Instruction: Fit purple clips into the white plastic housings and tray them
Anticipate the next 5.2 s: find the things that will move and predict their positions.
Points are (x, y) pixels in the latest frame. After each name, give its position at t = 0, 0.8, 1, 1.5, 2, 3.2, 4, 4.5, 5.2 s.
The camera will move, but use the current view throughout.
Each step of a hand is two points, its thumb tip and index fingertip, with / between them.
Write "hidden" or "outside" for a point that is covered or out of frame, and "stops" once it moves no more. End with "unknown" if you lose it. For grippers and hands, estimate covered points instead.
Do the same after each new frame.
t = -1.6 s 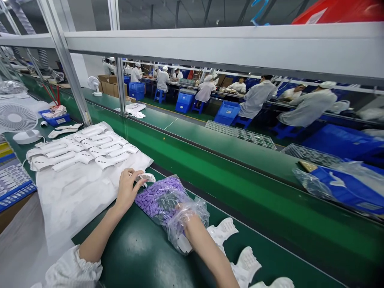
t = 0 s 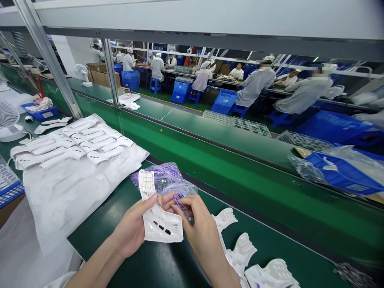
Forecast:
white plastic housing: (157, 216) (156, 211) (152, 201) (156, 204) (159, 204) (162, 206) (166, 210) (199, 241) (222, 253)
purple clip: (178, 200) (185, 207) (189, 202) (169, 207) (169, 210) (170, 209) (171, 212) (187, 253) (215, 264)
white housing with purple clip: (222, 224) (222, 224) (222, 224) (222, 224) (222, 224) (222, 224) (222, 224) (230, 252) (253, 263)
left hand: (156, 194)/(161, 206) (153, 186)/(158, 196) (149, 183)/(156, 185) (163, 195)/(165, 189) (170, 207)/(163, 175) (170, 205)/(160, 182) (163, 195)/(171, 191) (190, 233)/(197, 220) (122, 172)/(134, 162)
right hand: (176, 206)/(176, 208) (185, 206)/(181, 201) (193, 198)/(192, 198) (174, 202)/(174, 203) (174, 203)/(176, 196) (173, 208)/(172, 197) (184, 202)/(173, 195) (218, 224)/(217, 232) (196, 212)/(190, 209)

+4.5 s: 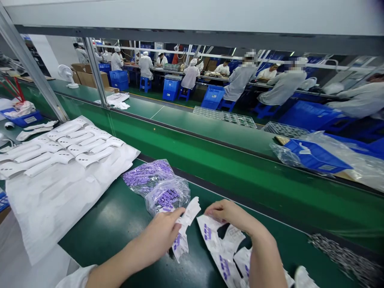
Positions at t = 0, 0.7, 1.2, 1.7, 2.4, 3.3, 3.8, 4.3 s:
white plastic housing: (184, 226) (207, 226) stops
purple clip: (177, 240) (207, 249) stops
white plastic housing: (95, 156) (95, 156) (80, 148) (122, 175) (141, 190) (149, 193) stops
purple clip: hidden hidden hidden hidden (172, 203) (158, 199) stops
white housing with purple clip: (215, 234) (237, 236) stops
left hand: (180, 222)/(187, 210) (110, 171)/(123, 160) (85, 146)/(84, 145) (124, 172)/(125, 164) (139, 186)/(135, 173) (156, 194)/(141, 176) (158, 194)/(145, 174) (161, 195)/(144, 174)
right hand: (207, 211)/(207, 219) (185, 203)/(181, 200) (169, 207)/(161, 202) (167, 208)/(162, 207) (171, 199)/(172, 202) (162, 194)/(166, 182) (164, 193)/(167, 186) (162, 195)/(166, 188)

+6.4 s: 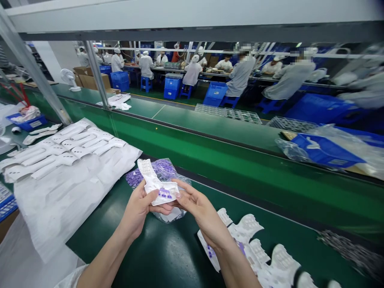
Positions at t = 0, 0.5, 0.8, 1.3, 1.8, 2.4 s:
white plastic housing: (158, 187) (167, 190) (168, 188) (165, 189) (169, 196) (196, 213)
purple clip: (164, 193) (175, 196) (176, 194) (173, 196) (176, 203) (192, 226)
left hand: (163, 187)/(162, 181) (176, 193)/(162, 174) (173, 189)/(172, 179) (175, 194)/(171, 184) (168, 189)/(166, 174) (196, 207)/(197, 196)
right hand: (175, 189)/(170, 179) (182, 196)/(176, 183) (184, 192)/(175, 182) (181, 194)/(171, 187) (171, 201)/(172, 186) (214, 216)/(214, 200)

